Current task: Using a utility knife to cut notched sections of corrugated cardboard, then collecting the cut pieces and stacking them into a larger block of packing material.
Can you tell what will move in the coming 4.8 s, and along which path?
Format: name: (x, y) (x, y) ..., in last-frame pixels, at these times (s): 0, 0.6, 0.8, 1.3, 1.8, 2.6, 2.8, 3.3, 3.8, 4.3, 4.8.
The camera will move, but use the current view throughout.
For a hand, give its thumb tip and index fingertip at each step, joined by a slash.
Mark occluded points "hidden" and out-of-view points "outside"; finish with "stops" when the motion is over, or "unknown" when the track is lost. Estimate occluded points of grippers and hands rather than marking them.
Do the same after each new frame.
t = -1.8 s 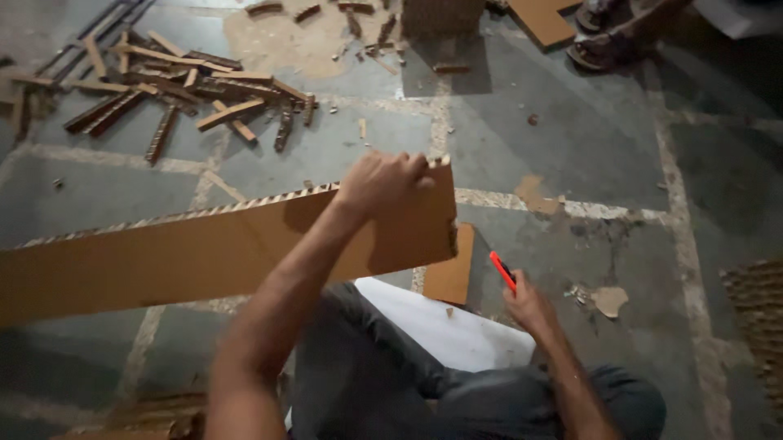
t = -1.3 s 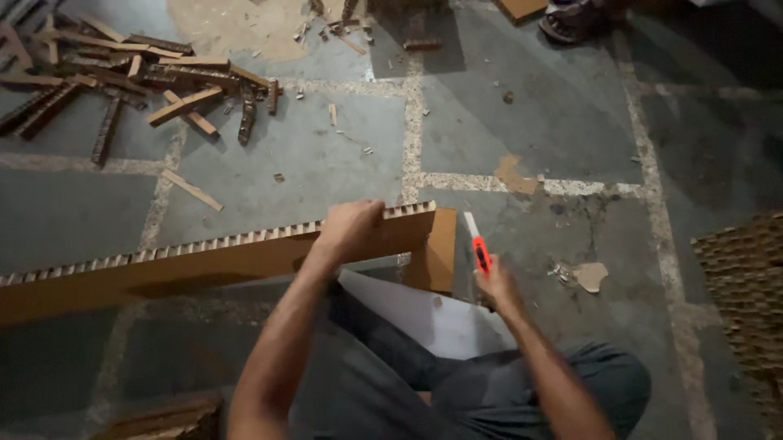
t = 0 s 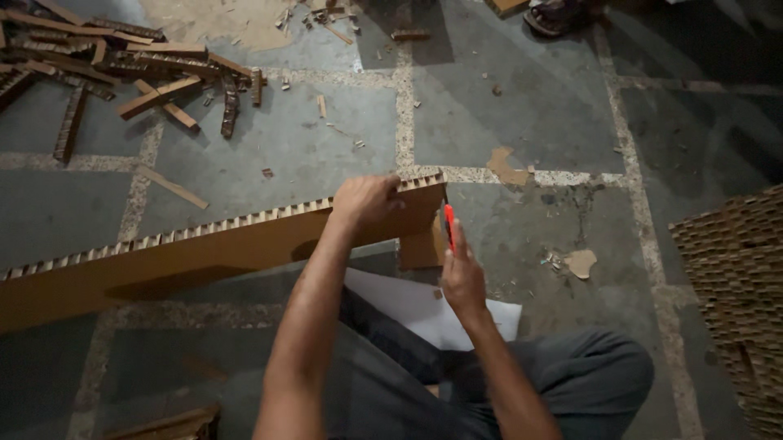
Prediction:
orange utility knife: (449, 226) (443, 212) (440, 220) (453, 254) (470, 213) (421, 89) (426, 154) (527, 240) (464, 234) (448, 220) (448, 211)
long honeycomb cardboard panel: (190, 254) (188, 252) (187, 246) (173, 254) (129, 278) (118, 291) (100, 283) (161, 272) (217, 258) (224, 258) (251, 251)
thin cardboard offcut: hidden hidden hidden (465, 199) (491, 211) (386, 12) outside stops
left hand: (402, 204)/(391, 191) (400, 201)/(389, 189) (400, 199)/(390, 185) (398, 199)/(389, 182) (396, 198)/(394, 183) (404, 198)/(397, 187) (399, 196)/(396, 183) (373, 204)/(372, 195) (394, 209)/(383, 196) stops
right hand: (449, 251)/(461, 220) (441, 242)/(448, 211) (438, 252)/(446, 222) (447, 272)/(456, 251) (447, 209)/(477, 205) (412, 112)/(409, 100) (417, 180)/(420, 164) (509, 258)/(519, 250) (461, 264)/(470, 232) (448, 251)/(452, 217) (447, 243)/(452, 208)

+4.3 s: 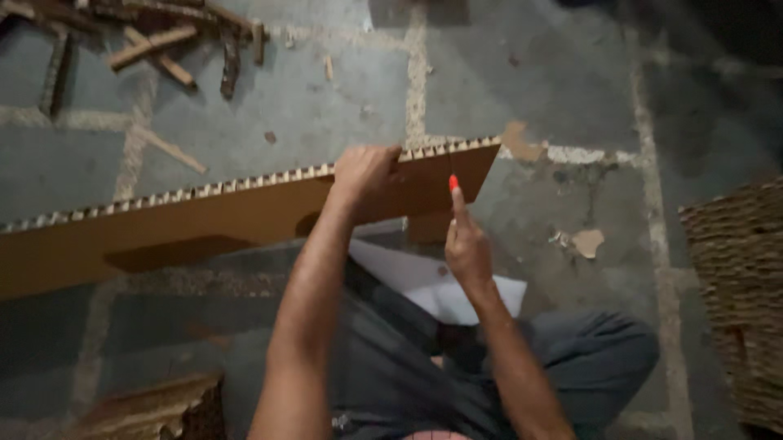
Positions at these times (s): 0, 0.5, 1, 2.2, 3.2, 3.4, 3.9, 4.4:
orange utility knife: (454, 189) (454, 181) (442, 241) (450, 232) (488, 214) (443, 198) (449, 188) (445, 186)
long honeycomb cardboard panel: (220, 221) (248, 214) (223, 219) (157, 232) (168, 233) (182, 229) (200, 221) (210, 221)
small cardboard rectangle: hidden hidden hidden (467, 157) (470, 124) stops
left hand: (402, 174)/(391, 161) (401, 172)/(393, 159) (395, 169)/(386, 155) (376, 162)/(368, 150) (384, 180)/(374, 164) (386, 178)/(374, 164) (404, 173)/(395, 161) (405, 173)/(396, 156)
right hand: (453, 222)/(459, 187) (452, 214)/(459, 178) (445, 255)/(446, 248) (454, 239)/(456, 226) (472, 232)/(492, 201) (441, 228)/(451, 193) (444, 220)/(452, 184) (442, 219)/(450, 182)

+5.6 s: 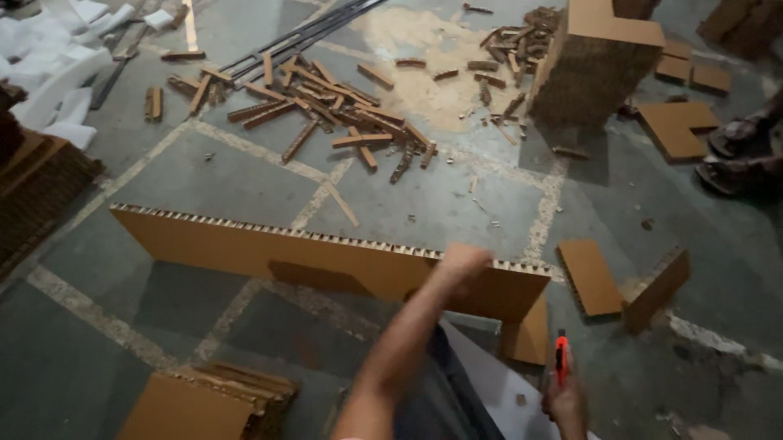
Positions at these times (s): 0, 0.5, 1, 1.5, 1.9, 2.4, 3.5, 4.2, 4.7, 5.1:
orange utility knife: (562, 359) (568, 351) (545, 313) (523, 361) (518, 373) (553, 374) (534, 303) (505, 357) (544, 351) (537, 359)
long honeycomb cardboard panel: (324, 263) (345, 269) (361, 267) (352, 266) (338, 265) (327, 273) (353, 266) (349, 273) (332, 272) (357, 277)
small cardboard rectangle: (657, 288) (643, 259) stops
small cardboard rectangle: hidden hidden hidden hidden (564, 311) (708, 326) (709, 319) stops
small cardboard rectangle: hidden hidden hidden hidden hidden hidden hidden hidden (588, 268) (641, 278)
left hand: (478, 271)/(480, 267) (512, 287)/(507, 274) (513, 286)/(509, 272) (514, 284)/(509, 271) (514, 288)/(511, 275) (468, 281)/(468, 272) (499, 280)/(496, 264) (495, 281)/(490, 267) (488, 275)/(488, 263) (462, 275)/(459, 266)
right hand: (555, 372)/(570, 357) (554, 365)/(579, 342) (534, 340)/(550, 311) (520, 375)/(526, 346) (514, 386)/(517, 375) (548, 385)/(559, 355) (523, 334)/(540, 302) (496, 370)/(505, 345) (533, 356)/(549, 332) (530, 368)/(542, 345)

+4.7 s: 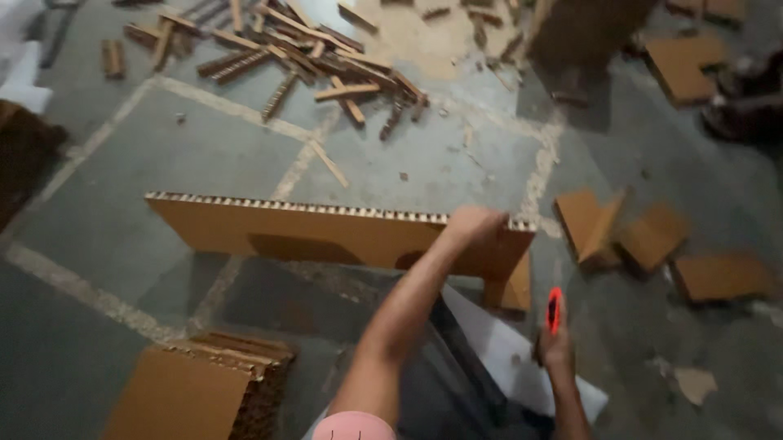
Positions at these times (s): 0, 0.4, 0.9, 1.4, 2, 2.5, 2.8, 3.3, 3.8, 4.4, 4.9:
orange utility knife: (555, 310) (548, 318) (571, 301) (550, 267) (524, 313) (596, 329) (571, 299) (544, 269) (521, 307) (611, 322) (567, 298)
long honeycomb cardboard panel: (336, 237) (362, 241) (370, 239) (368, 241) (358, 236) (344, 242) (387, 239) (395, 241) (381, 237) (384, 259) (418, 252)
small cardboard rectangle: (607, 227) (669, 229) stops
small cardboard rectangle: hidden hidden hidden hidden (565, 232) (647, 208) stops
small cardboard rectangle: hidden hidden hidden hidden hidden hidden hidden hidden (561, 253) (611, 233) (595, 223)
left hand: (498, 236)/(498, 224) (471, 237)/(468, 227) (513, 248)/(509, 232) (514, 247)/(510, 229) (516, 239)/(513, 225) (454, 240)/(456, 228) (501, 243)/(498, 230) (514, 242)/(510, 231) (513, 241)/(513, 225) (468, 256)/(470, 243) (511, 251)/(507, 236)
right hand: (544, 316)/(561, 292) (540, 327)/(553, 304) (559, 317)/(586, 289) (539, 298)/(555, 266) (522, 334)/(529, 300) (579, 337)/(607, 315) (555, 316)/(584, 291) (533, 299)/(550, 267) (520, 334)/(525, 297) (594, 336)/(633, 316) (556, 322)/(581, 293)

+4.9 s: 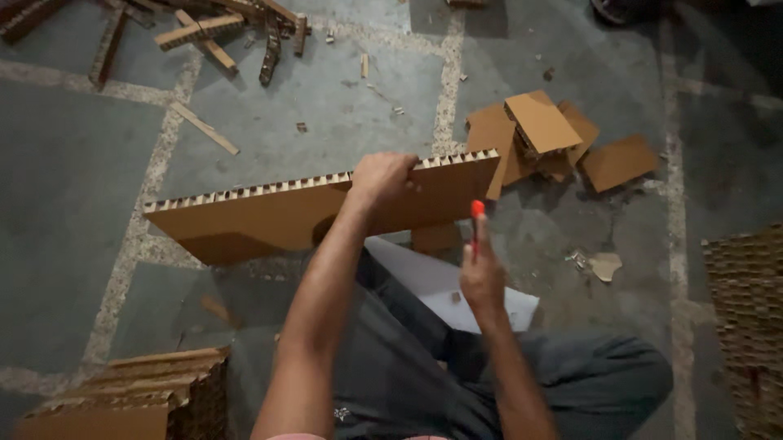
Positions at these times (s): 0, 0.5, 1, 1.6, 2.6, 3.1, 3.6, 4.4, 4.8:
orange utility knife: (476, 221) (452, 194) (441, 246) (486, 238) (465, 211) (448, 192) (444, 240) (458, 241) (496, 226)
long honeycomb cardboard panel: (318, 211) (319, 210) (305, 201) (285, 220) (351, 198) (345, 194) (333, 197) (338, 200) (384, 192)
small cardboard rectangle: hidden hidden hidden (445, 160) (485, 122) stops
left hand: (415, 187)/(409, 170) (416, 183)/(415, 164) (416, 170)/(412, 154) (347, 193)/(343, 182) (407, 179)/(407, 165) (405, 178)/(406, 162) (411, 166)/(410, 156) (365, 184)/(362, 173) (415, 177)/(412, 170)
right hand: (470, 247)/(488, 213) (448, 227)/(458, 190) (448, 256)/(444, 222) (475, 255)/(491, 228) (458, 242)/(473, 209) (444, 226)/(454, 189) (441, 255)/(444, 231) (459, 256)/(468, 225) (481, 247)/(504, 216)

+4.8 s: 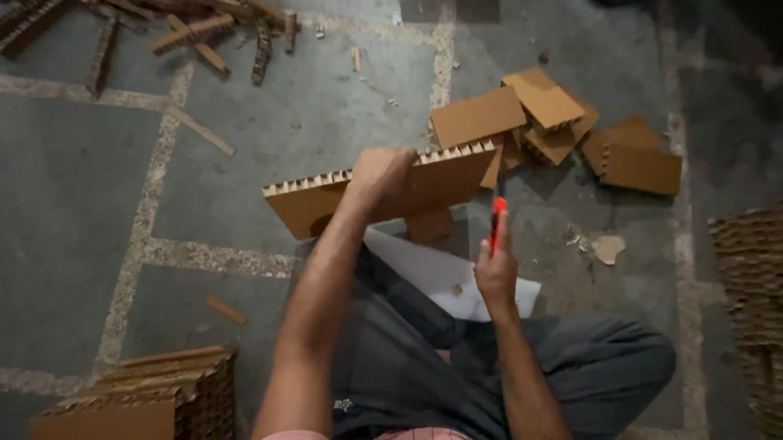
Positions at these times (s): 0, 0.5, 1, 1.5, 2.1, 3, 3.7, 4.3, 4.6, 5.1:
orange utility knife: (497, 221) (452, 193) (444, 184) (479, 218) (459, 237) (461, 226) (497, 220) (460, 214) (455, 208) (451, 195)
long honeycomb cardboard panel: (379, 193) (379, 189) (374, 186) (355, 191) (356, 244) (366, 234) (413, 207) (412, 197) (414, 199) (409, 195)
small cardboard rectangle: hidden hidden hidden (500, 133) (532, 148) stops
left hand: (410, 176)/(406, 169) (412, 174)/(406, 162) (409, 169)/(405, 156) (409, 166)/(404, 157) (474, 289)/(475, 265) (359, 235)/(364, 210) (400, 186)/(399, 182) (409, 188)/(406, 174) stops
right hand: (482, 243)/(504, 211) (450, 226)/(458, 189) (442, 225)/(450, 188) (467, 242)/(480, 211) (447, 247)/(460, 231) (456, 246)/(455, 230) (490, 234)/(493, 228) (456, 249)/(467, 215) (452, 243)/(459, 206) (449, 232)/(456, 196)

